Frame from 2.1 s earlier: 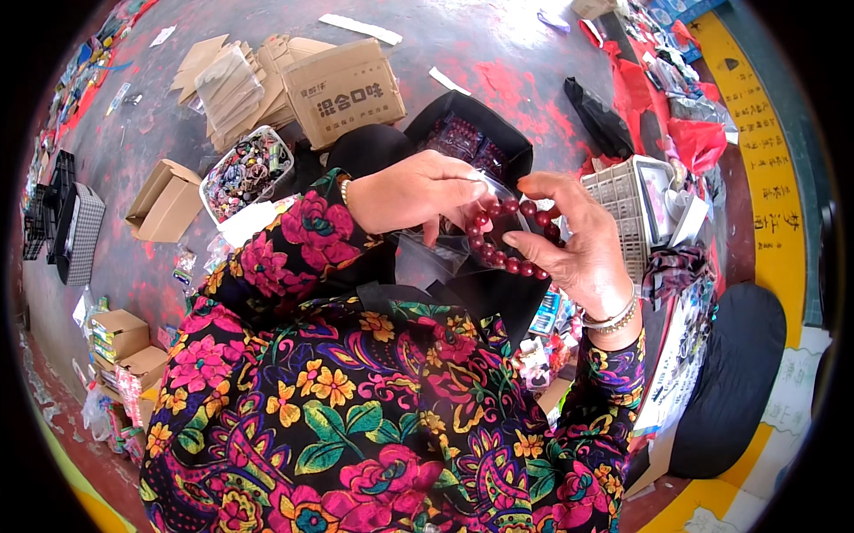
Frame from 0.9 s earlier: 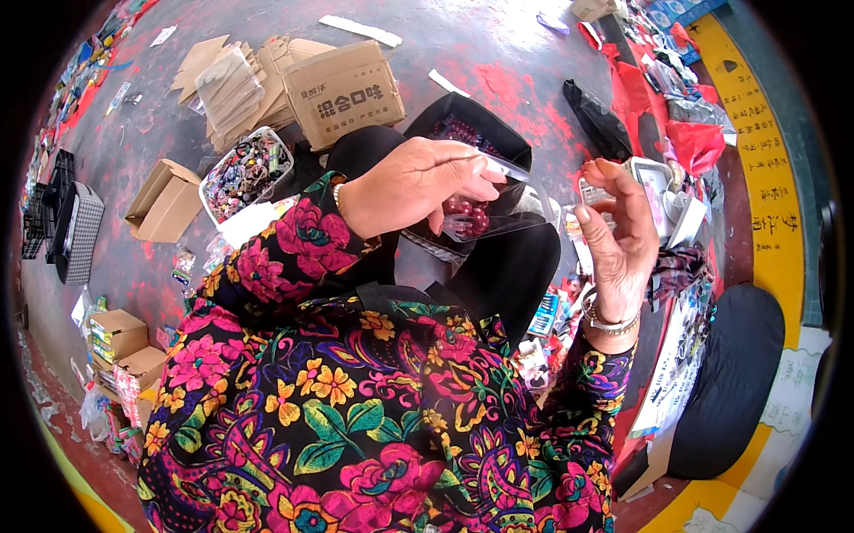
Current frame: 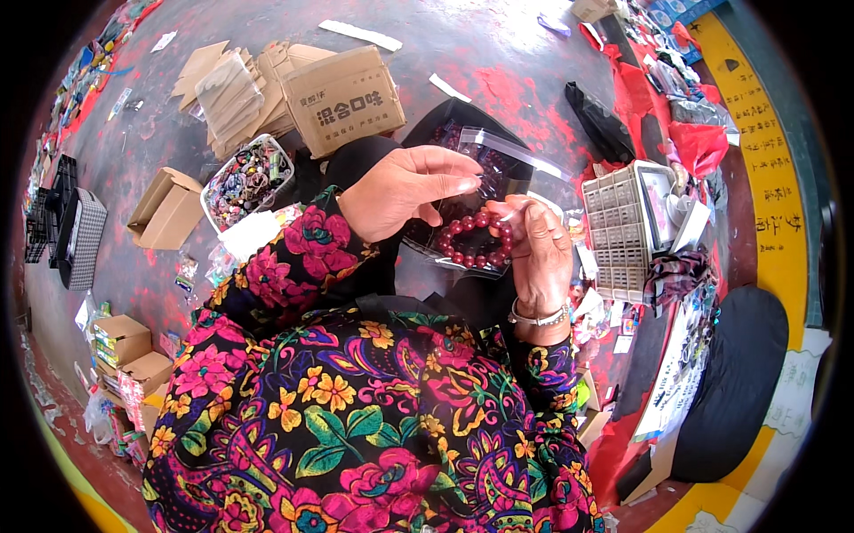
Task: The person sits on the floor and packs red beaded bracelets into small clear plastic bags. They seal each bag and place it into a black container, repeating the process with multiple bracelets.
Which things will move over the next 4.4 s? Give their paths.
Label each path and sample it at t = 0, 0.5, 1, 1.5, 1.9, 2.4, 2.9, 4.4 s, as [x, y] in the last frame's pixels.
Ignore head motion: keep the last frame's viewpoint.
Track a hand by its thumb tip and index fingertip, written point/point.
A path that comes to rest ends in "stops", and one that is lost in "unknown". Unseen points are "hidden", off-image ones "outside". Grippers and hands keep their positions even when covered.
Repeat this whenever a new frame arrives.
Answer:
small clear plastic bag: [480, 211] [481, 199] [477, 221] [480, 224] [480, 243] [479, 242] [506, 218] [488, 233]
thin adhesive backing strip: [518, 153] [497, 138] [511, 161] [511, 174] [519, 184] [529, 196] [538, 206] hidden
left hand: [462, 179]/[476, 170] [462, 159]/[482, 166] [462, 161]/[483, 165] [487, 187]/[509, 185] [488, 216]/[510, 196] [480, 222]/[509, 199] [479, 206]/[499, 206] [456, 197]/[473, 204]
right hand: [540, 207]/[513, 198] [537, 216]/[530, 208] [538, 211]/[518, 216] [514, 211]/[521, 194] [513, 210]/[510, 193] [512, 217]/[516, 205] [571, 203]/[579, 203] [604, 341]/[600, 340]

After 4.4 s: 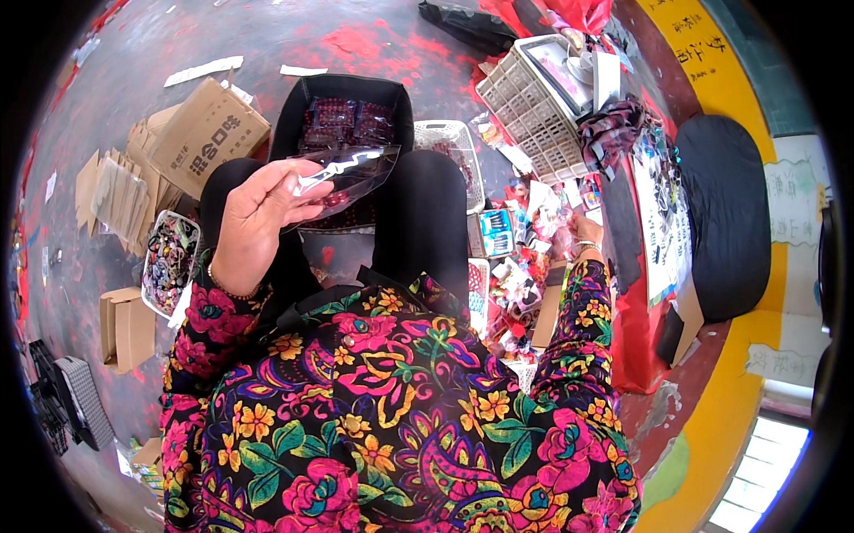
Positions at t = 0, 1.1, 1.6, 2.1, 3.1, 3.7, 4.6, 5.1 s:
small clear plastic bag: [342, 187] [347, 184] [342, 174] [335, 184] [331, 195] [323, 188] [324, 192] [323, 195]
left hand: [288, 175]/[315, 169] [296, 176]/[322, 169] [273, 157]/[306, 149] [280, 176]/[296, 152] [288, 170]/[307, 156] [272, 172]/[283, 146] [313, 182]/[322, 169] [288, 184]/[297, 178]
right hand: [574, 220]/[570, 220] [579, 236]/[588, 231] [427, 167]/[414, 125] [383, 151]/[371, 145] [400, 165]/[381, 151] [420, 168]/[392, 173] [334, 181]/[336, 171] [381, 183]/[384, 171]

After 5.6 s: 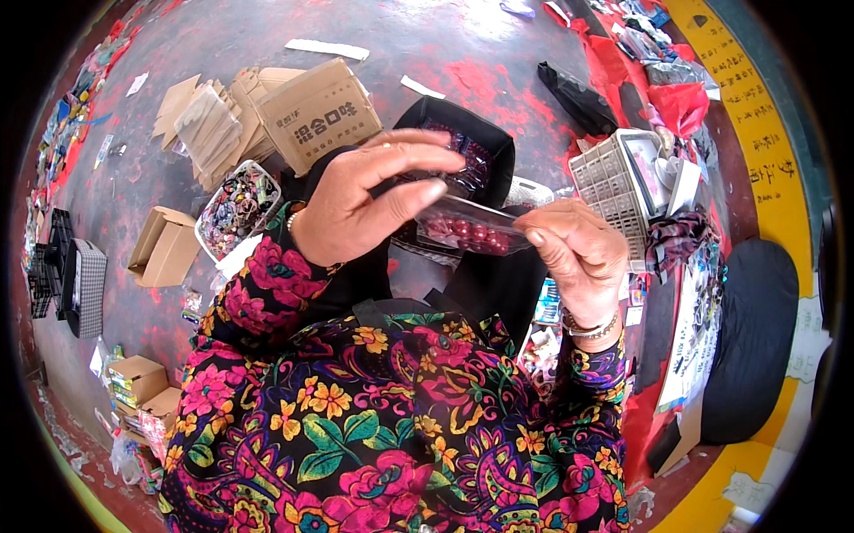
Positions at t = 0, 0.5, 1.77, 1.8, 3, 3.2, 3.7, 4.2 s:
red beaded bracelet: [466, 235] [458, 263] [447, 193] [447, 195] [443, 206] [446, 207] [454, 197] [448, 215]
small clear plastic bag: [470, 227] [462, 259] [449, 186] [448, 188] [439, 206] [442, 206] [451, 195] [443, 212]
left hand: [435, 203]/[455, 178] [454, 243]/[450, 234] [422, 189]/[449, 192] [421, 190]/[447, 196] [419, 192]/[435, 226] [422, 194]/[435, 227] [432, 216]/[439, 232] [431, 222]/[442, 224]
right hand: [526, 236]/[531, 229] [492, 256]/[500, 248] [491, 198]/[465, 204] [487, 201]/[462, 207] [478, 213]/[464, 224] [482, 211]/[462, 222] [479, 216]/[468, 216] [477, 211]/[467, 210]

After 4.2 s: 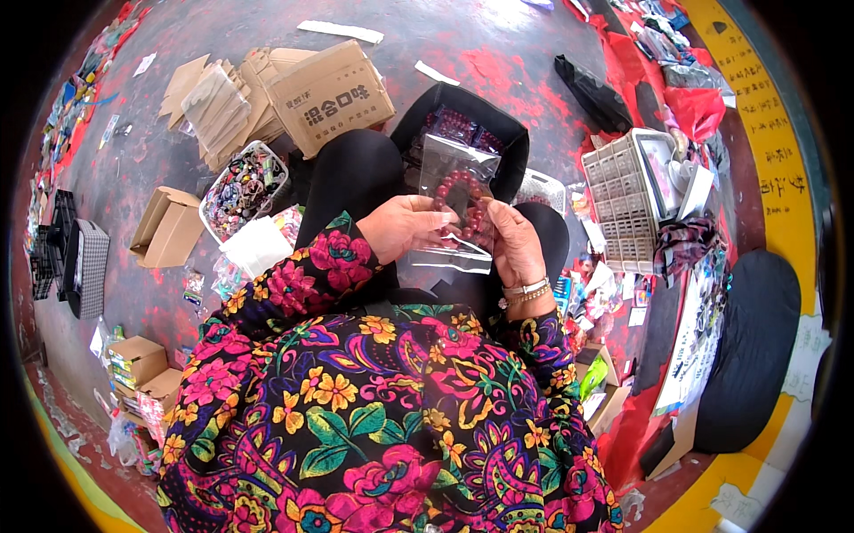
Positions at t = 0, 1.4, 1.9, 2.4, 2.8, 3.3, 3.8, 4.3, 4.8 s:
red beaded bracelet: [462, 207] [448, 197] [462, 190] [448, 201] [454, 223] [457, 221] [449, 191] [452, 182] [475, 172]
small clear plastic bag: [456, 204] [443, 199] [460, 198] [444, 214] [450, 227] [452, 230] [445, 192] [445, 186] [468, 169]
left hand: [445, 214]/[455, 216] [443, 222]/[451, 214] [451, 223]/[456, 218] [431, 187]/[447, 193] [440, 199]/[455, 210] [447, 214]/[458, 210] [435, 175]/[446, 172] [428, 154]/[448, 155] [444, 141]/[465, 137]
right hand: [491, 205]/[481, 203] [473, 216]/[472, 221] [478, 215]/[470, 215] [467, 222]/[462, 221] [487, 201]/[478, 202] [488, 201]/[482, 198] [471, 216]/[469, 210] [497, 205]/[486, 201] [503, 209]/[496, 201]

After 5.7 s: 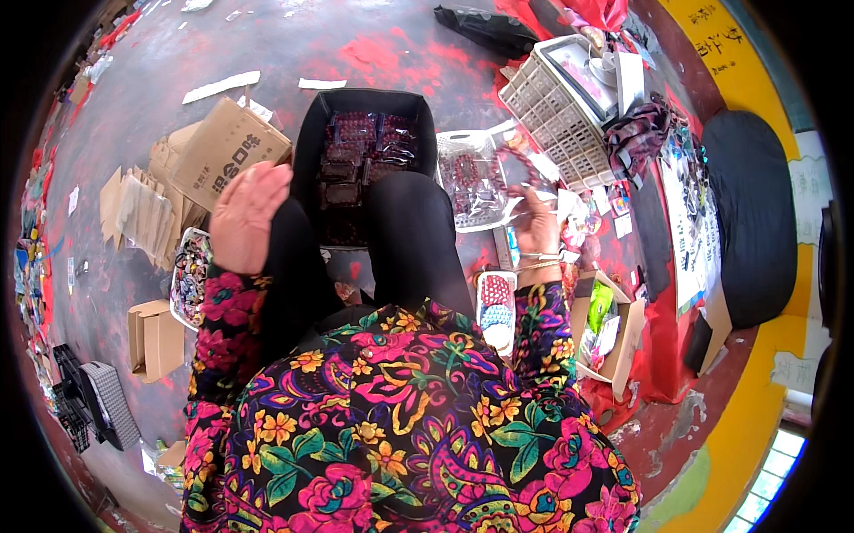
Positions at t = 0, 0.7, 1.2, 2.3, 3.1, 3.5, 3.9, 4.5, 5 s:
small clear plastic bag: hidden hidden hidden hidden hidden [213, 355] [166, 314] [346, 179] [349, 204]
left hand: [249, 178]/[267, 165] [267, 232]/[269, 220] [274, 231]/[271, 229] [221, 345]/[212, 339] [239, 352]/[239, 347] [222, 366]/[219, 365] [171, 333]/[165, 313] [318, 198]/[324, 177] [328, 196]/[340, 190]
right hand: [525, 191]/[521, 188] [466, 222]/[456, 222] [447, 197]/[442, 202] [364, 261]/[365, 257] [375, 261]/[376, 257] [373, 263]/[374, 258] [365, 232]/[364, 228] [405, 150]/[373, 152] [370, 192]/[362, 191]

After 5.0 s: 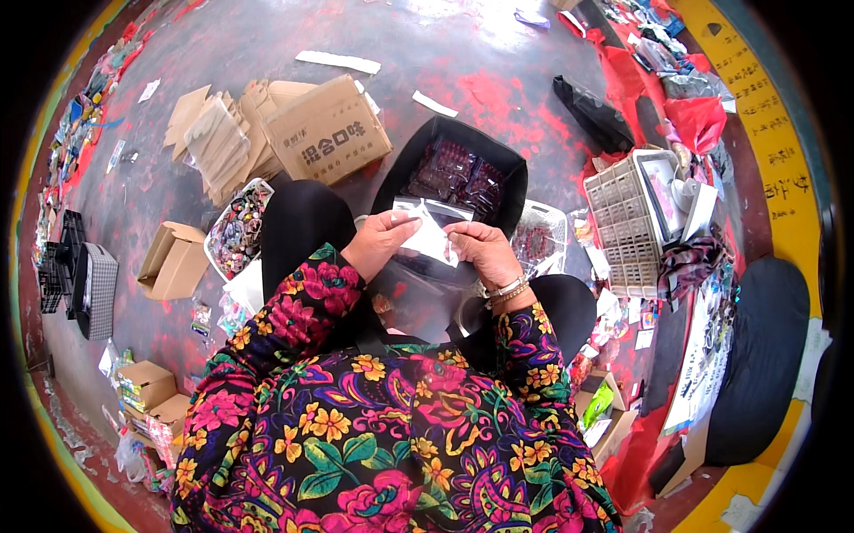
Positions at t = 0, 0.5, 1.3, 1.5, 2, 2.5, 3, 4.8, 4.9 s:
small clear plastic bag: [430, 237] [422, 212] [371, 157] [373, 152] [385, 146] [384, 157] [403, 156] [425, 219] [421, 218]
red beaded bracelet: hidden hidden hidden hidden hidden hidden [466, 195] [479, 276] [479, 276]
left hand: [416, 222]/[427, 220] [393, 187]/[406, 190] [325, 103]/[340, 99] [333, 98]/[348, 96] [333, 116]/[358, 115] [353, 127]/[372, 131] [392, 126]/[404, 124] [421, 181]/[436, 183] [417, 177]/[430, 181]
right hand: [453, 235]/[445, 230] [438, 248]/[432, 244] [465, 239]/[462, 239] [448, 260]/[446, 257] [428, 296]/[435, 297] [428, 286]/[435, 285] [479, 209]/[473, 191] [482, 192]/[482, 186] [477, 200]/[472, 193]

